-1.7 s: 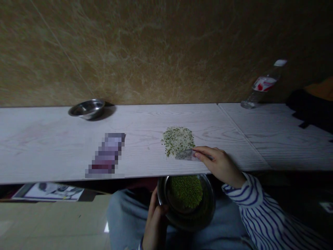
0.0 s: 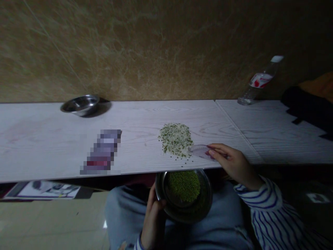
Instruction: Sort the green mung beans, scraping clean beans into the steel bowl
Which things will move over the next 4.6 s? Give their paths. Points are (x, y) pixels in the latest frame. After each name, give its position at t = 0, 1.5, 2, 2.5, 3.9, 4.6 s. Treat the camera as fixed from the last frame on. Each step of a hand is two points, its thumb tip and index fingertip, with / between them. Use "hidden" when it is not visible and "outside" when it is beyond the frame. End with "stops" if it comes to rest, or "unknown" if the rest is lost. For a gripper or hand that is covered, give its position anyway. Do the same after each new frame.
clear plastic scraper: (201, 151) (195, 156) (192, 155) (188, 156) (183, 148) (192, 135)
right hand: (208, 151)/(205, 147) (204, 157)/(199, 152) (198, 155)/(194, 150) (196, 155)/(191, 150) (191, 148)/(185, 144) (195, 134)/(193, 132)

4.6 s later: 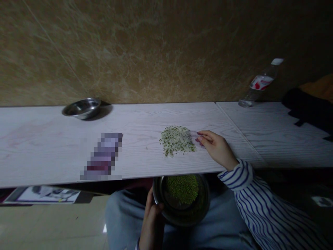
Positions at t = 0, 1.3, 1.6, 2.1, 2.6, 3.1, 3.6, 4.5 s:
clear plastic scraper: (194, 138) (197, 157) (196, 160) (189, 152) (194, 155) (196, 159) (195, 156) (191, 156)
right hand: (196, 137)/(195, 134) (204, 156)/(200, 152) (205, 159)/(199, 156) (197, 153)/(192, 148) (201, 154)/(196, 150) (205, 159)/(200, 154) (203, 157)/(199, 152) (199, 156)/(194, 151)

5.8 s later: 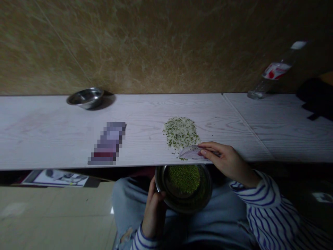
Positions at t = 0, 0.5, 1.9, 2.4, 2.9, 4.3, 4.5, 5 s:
clear plastic scraper: (191, 152) (186, 155) (188, 150) (191, 146) (192, 147) (189, 148) (188, 148) (184, 147)
right hand: (201, 151)/(194, 147) (194, 153)/(189, 149) (196, 149)/(191, 145) (198, 146)/(194, 142) (199, 147)/(195, 143) (198, 147)/(194, 142) (197, 148)/(193, 142) (193, 147)/(188, 142)

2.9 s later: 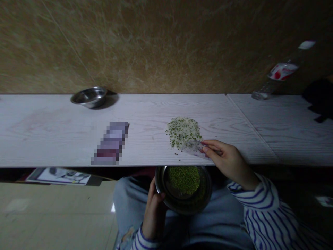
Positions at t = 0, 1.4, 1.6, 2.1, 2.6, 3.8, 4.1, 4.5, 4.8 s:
clear plastic scraper: (195, 148) (193, 149) (191, 149) (188, 148) (194, 142) (192, 148) (189, 148) stops
right hand: (203, 148)/(198, 144) (202, 149)/(197, 143) (201, 149)/(196, 143) (197, 148)/(191, 143) (203, 142)/(199, 138) (200, 148)/(196, 143) (199, 148)/(195, 144) (198, 149)/(193, 144) (197, 149)/(192, 144)

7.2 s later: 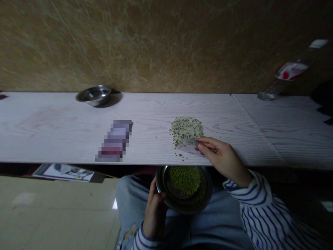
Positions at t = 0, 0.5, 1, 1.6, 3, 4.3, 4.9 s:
clear plastic scraper: (189, 145) (191, 144) (187, 145) (186, 146) (181, 160) (195, 131) (183, 141)
steel bowl of green mung beans: (184, 187) (184, 187) (184, 187) (182, 187) (185, 188) (179, 181) (180, 181)
left hand: (164, 190)/(162, 173) (165, 190)/(162, 173) (164, 190)/(162, 173) (163, 191)/(159, 173) (166, 191)/(163, 172) (160, 177)/(158, 165) (159, 180)/(158, 165)
right hand: (198, 145)/(193, 140) (199, 145)/(194, 140) (196, 146)/(191, 141) (195, 145)/(190, 141) (192, 158)/(185, 154) (204, 132)/(199, 130) (194, 141)/(188, 140)

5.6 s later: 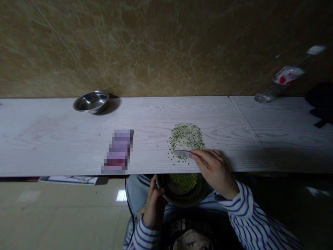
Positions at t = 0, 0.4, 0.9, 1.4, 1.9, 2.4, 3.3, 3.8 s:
clear plastic scraper: (184, 153) (187, 159) (195, 161) (193, 163) (184, 164) (182, 160) (171, 168) (186, 158)
left hand: (163, 187)/(161, 171) (163, 187)/(161, 171) (164, 187)/(161, 173) (164, 187)/(161, 172) (163, 187)/(160, 173) (161, 188)/(158, 172) (156, 188)/(153, 171) (159, 189)/(157, 172)
right hand: (194, 156)/(190, 153) (198, 160)/(193, 158) (206, 163)/(201, 160) (205, 166)/(200, 164) (195, 167)/(191, 164) (192, 163)/(188, 160) (182, 167)/(177, 165) (195, 163)/(192, 158)

